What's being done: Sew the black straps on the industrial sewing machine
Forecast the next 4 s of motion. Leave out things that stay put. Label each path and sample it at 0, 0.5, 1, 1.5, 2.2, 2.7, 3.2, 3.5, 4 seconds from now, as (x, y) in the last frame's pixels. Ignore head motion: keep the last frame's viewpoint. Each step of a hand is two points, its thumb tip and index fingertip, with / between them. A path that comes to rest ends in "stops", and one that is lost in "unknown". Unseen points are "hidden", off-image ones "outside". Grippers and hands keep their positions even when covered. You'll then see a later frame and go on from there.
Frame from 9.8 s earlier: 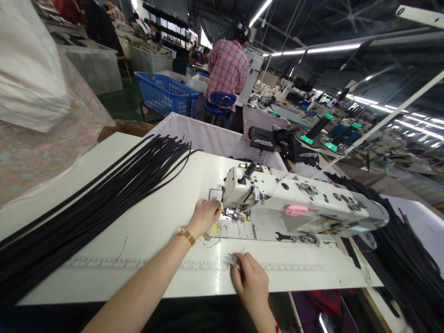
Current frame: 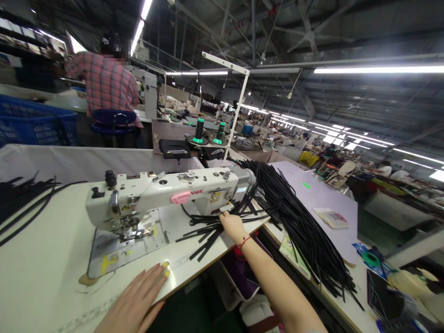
black strap: hidden hidden outside (112, 280) (116, 281) stops
right hand: (225, 221)/(221, 220) outside unknown

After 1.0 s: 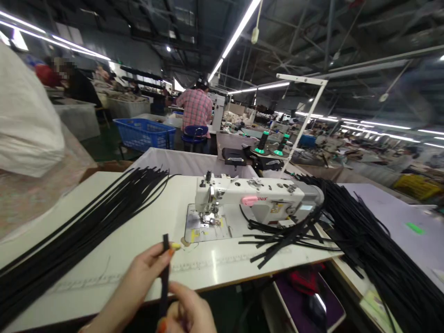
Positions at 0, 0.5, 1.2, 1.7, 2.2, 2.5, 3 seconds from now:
black strap: (164, 282) (200, 249) (201, 251) stops
left hand: (174, 252)/(176, 248) (193, 223)/(201, 216) (195, 231)/(200, 223) stops

